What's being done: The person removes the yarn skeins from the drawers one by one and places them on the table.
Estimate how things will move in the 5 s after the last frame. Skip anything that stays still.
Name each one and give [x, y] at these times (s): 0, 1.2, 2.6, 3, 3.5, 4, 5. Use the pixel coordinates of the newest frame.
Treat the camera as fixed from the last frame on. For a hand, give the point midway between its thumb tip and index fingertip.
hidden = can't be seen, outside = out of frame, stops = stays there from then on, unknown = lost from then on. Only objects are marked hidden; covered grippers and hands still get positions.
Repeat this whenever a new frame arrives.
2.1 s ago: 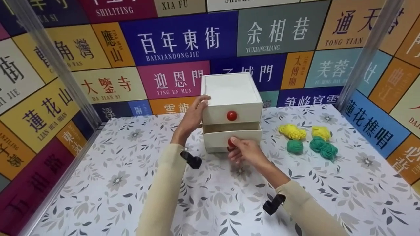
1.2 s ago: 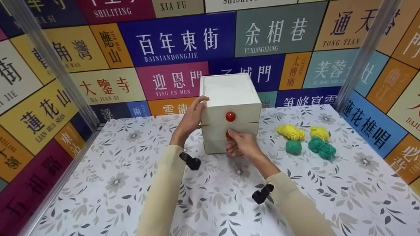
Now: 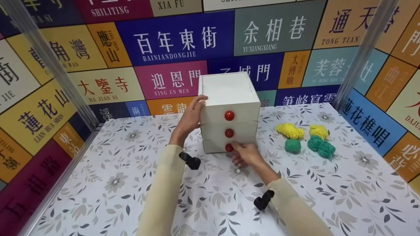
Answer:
white bottom drawer with red knob: [229, 146] [229, 146] [230, 154] [231, 158] [232, 164] [235, 172] [236, 183]
right hand: [237, 144] [231, 144] [233, 153] [234, 159] [235, 165] [237, 173] [239, 185]

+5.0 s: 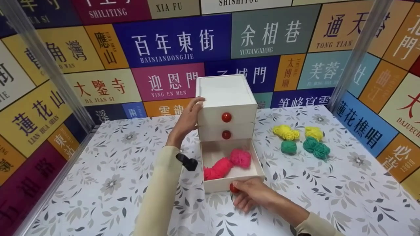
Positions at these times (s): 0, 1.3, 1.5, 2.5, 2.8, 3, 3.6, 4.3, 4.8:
long coral-pink yarn skein: [219, 169] [219, 169] [219, 169] [219, 169] [214, 175] [215, 175] [217, 166] [241, 155] [270, 151]
right hand: [236, 187] [238, 186] [232, 178] [219, 168] [221, 171] [221, 173] [224, 165] [247, 153] [274, 150]

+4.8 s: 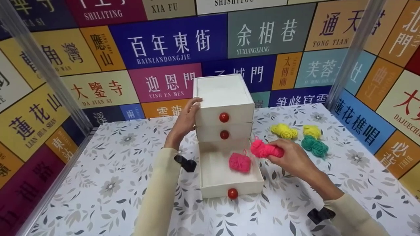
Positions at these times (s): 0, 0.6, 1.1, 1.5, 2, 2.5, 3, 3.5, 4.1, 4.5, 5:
long coral-pink yarn skein: [267, 150] [284, 155] [292, 158] [292, 158] [296, 160] stops
small magenta yarn skein: [240, 163] [240, 163] [240, 163] [240, 163] [240, 163] [240, 163] [240, 163] [240, 163] [233, 160] [232, 162] [232, 166]
right hand: [272, 149] [289, 154] [297, 157] [299, 157] [287, 149] [265, 143] [247, 148] [238, 156] [237, 161] stops

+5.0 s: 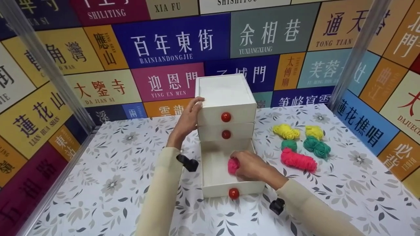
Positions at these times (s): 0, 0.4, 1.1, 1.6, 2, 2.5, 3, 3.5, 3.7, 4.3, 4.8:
small magenta yarn skein: [234, 166] [235, 158] [244, 154] [257, 150] [274, 148] [296, 147] [317, 149] [327, 158] [327, 160] [330, 165] [330, 165]
right hand: [238, 164] [238, 155] [245, 151] [259, 146] [276, 144] [297, 143] [318, 146] [329, 155] [330, 157] [322, 150] [290, 144]

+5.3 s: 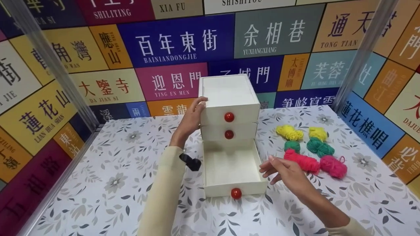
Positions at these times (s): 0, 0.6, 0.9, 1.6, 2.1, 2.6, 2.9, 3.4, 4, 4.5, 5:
white bottom drawer with red knob: [236, 189] [236, 189] [236, 190] [233, 188] [234, 178] [231, 169] [230, 169] [231, 161] [230, 151] [229, 148] [229, 147]
right hand: [267, 158] [249, 185] [242, 194] [233, 191] [234, 179] [231, 171] [231, 169] [232, 161] [231, 150] stops

